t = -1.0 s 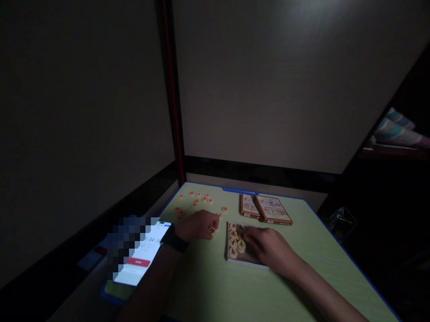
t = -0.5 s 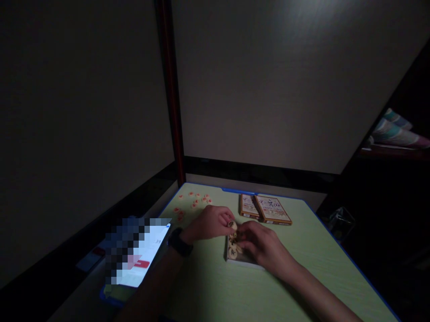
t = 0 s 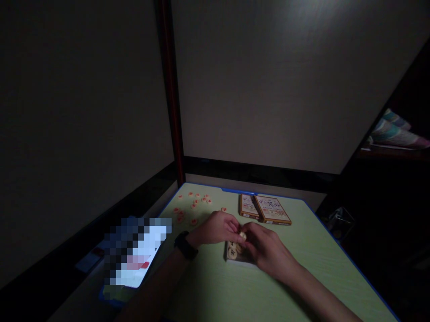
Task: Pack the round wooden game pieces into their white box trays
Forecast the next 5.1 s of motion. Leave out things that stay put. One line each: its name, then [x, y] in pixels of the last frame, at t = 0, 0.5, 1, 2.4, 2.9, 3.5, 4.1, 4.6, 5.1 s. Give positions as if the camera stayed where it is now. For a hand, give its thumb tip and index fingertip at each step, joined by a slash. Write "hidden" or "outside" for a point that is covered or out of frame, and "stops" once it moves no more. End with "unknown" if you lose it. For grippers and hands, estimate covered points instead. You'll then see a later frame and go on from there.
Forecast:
round wooden piece with black character: [243, 236] [244, 247] [245, 257] hidden hidden hidden hidden hidden hidden
round wooden piece with black character: hidden hidden hidden [238, 235] [242, 256] stops
left hand: [243, 243]/[240, 232] [235, 230]/[229, 226] [239, 237]/[229, 231] [242, 246]/[241, 235] [228, 245]/[226, 241] [225, 246]/[226, 241] [188, 199]/[187, 202] [178, 218]/[180, 215] [184, 215]/[186, 212]
right hand: [246, 241]/[243, 238] [263, 258]/[251, 261] [255, 262]/[250, 265] [238, 234]/[244, 233] [248, 260]/[247, 252] [243, 251]/[249, 254] [251, 221]/[247, 221] [255, 220]/[250, 224] [256, 221]/[253, 230]

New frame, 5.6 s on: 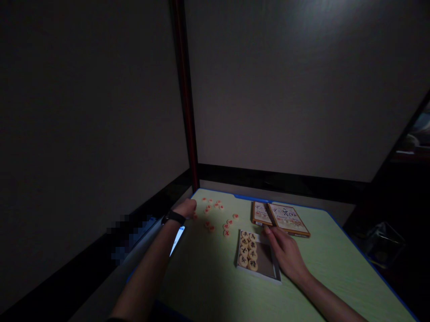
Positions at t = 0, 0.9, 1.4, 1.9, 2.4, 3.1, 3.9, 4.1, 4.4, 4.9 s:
round wooden piece with red character: [204, 199] [207, 198] [208, 197] [211, 202] hidden hidden [232, 206] [243, 208] [265, 226] [266, 233]
right hand: [266, 229]/[264, 238] [265, 230]/[264, 241] [265, 231]/[263, 241] [265, 232]/[264, 243] [265, 232]/[264, 243] [264, 231]/[264, 242] [265, 231]/[264, 241] [270, 229]/[264, 230] [267, 237]/[265, 222] [268, 238]/[264, 228]

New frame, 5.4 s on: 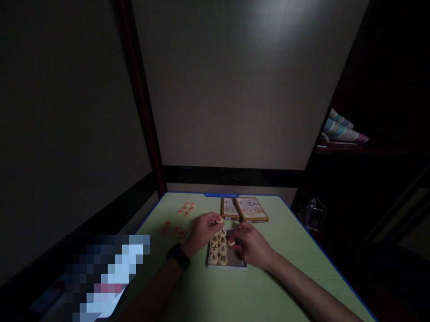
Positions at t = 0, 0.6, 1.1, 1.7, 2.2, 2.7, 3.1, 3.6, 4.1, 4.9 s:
round wooden piece with red character: [220, 220] [219, 221] [220, 222] [220, 224] [224, 228] [228, 233] stops
left hand: [221, 224]/[221, 220] [221, 225]/[221, 222] [221, 226]/[222, 222] [221, 228]/[222, 222] [226, 236]/[227, 223] [216, 224]/[221, 225] [218, 227]/[223, 229] [218, 226]/[222, 229] [218, 226]/[223, 229] [195, 210]/[199, 208]
right hand: [236, 245]/[230, 244] [237, 245]/[228, 242] [234, 240]/[229, 240] [232, 237]/[229, 236] [231, 235]/[222, 229] [234, 237]/[228, 236] [231, 236]/[225, 234] [231, 238]/[229, 236] [231, 237]/[230, 236] [233, 229]/[232, 229]

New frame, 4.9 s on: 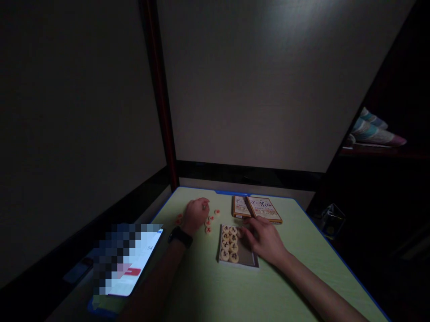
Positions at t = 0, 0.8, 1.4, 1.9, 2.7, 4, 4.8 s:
left hand: [206, 206]/[210, 204] [203, 209]/[204, 203] [209, 214]/[210, 213] [209, 212]/[208, 213] [243, 230]/[242, 232] [240, 224]/[239, 224] [243, 235]/[243, 223]
right hand: [245, 228]/[244, 228] [248, 225]/[246, 228] [248, 225]/[247, 229] [248, 225]/[247, 229] [246, 233]/[237, 224] [251, 236]/[249, 236] [242, 237]/[235, 231]

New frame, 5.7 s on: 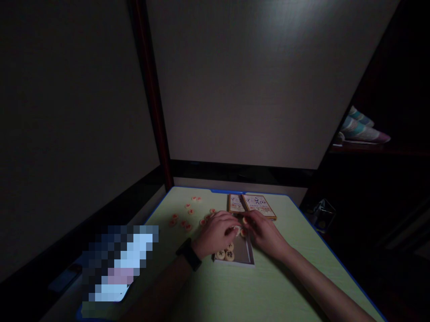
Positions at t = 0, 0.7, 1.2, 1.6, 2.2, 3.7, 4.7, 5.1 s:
left hand: [236, 230]/[243, 228] [237, 232]/[241, 239] [243, 227]/[242, 225] [228, 214]/[228, 214] [231, 217]/[232, 218] stops
right hand: [247, 224]/[240, 218] [242, 229]/[245, 229] [237, 233]/[243, 229] [241, 235]/[243, 233] [237, 231]/[240, 232] [244, 231]/[246, 233] [238, 231]/[241, 231] [239, 232]/[240, 225]

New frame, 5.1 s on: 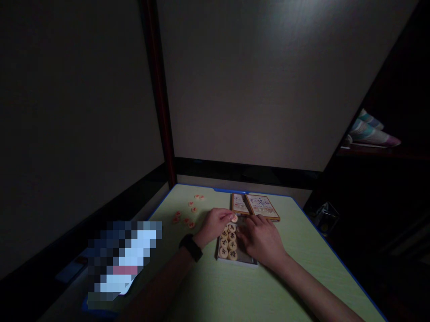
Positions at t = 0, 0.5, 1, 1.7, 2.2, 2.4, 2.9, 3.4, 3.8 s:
round wooden piece with red character: [234, 218] [247, 224] [245, 231] stops
left hand: [234, 215]/[238, 216] [235, 216]/[237, 213] [229, 217]/[231, 219] [227, 215]/[229, 219] [221, 208]/[224, 209] [204, 196]/[207, 193] [187, 196]/[189, 198] [177, 213]/[184, 211] [176, 215]/[178, 216]
right hand: [241, 232]/[242, 225] [244, 228]/[246, 226] [245, 234]/[248, 234] [249, 232]/[248, 232] [249, 232]/[247, 231] [249, 233]/[246, 230] [258, 220]/[250, 220] [256, 223]/[250, 226] [254, 225]/[249, 227]

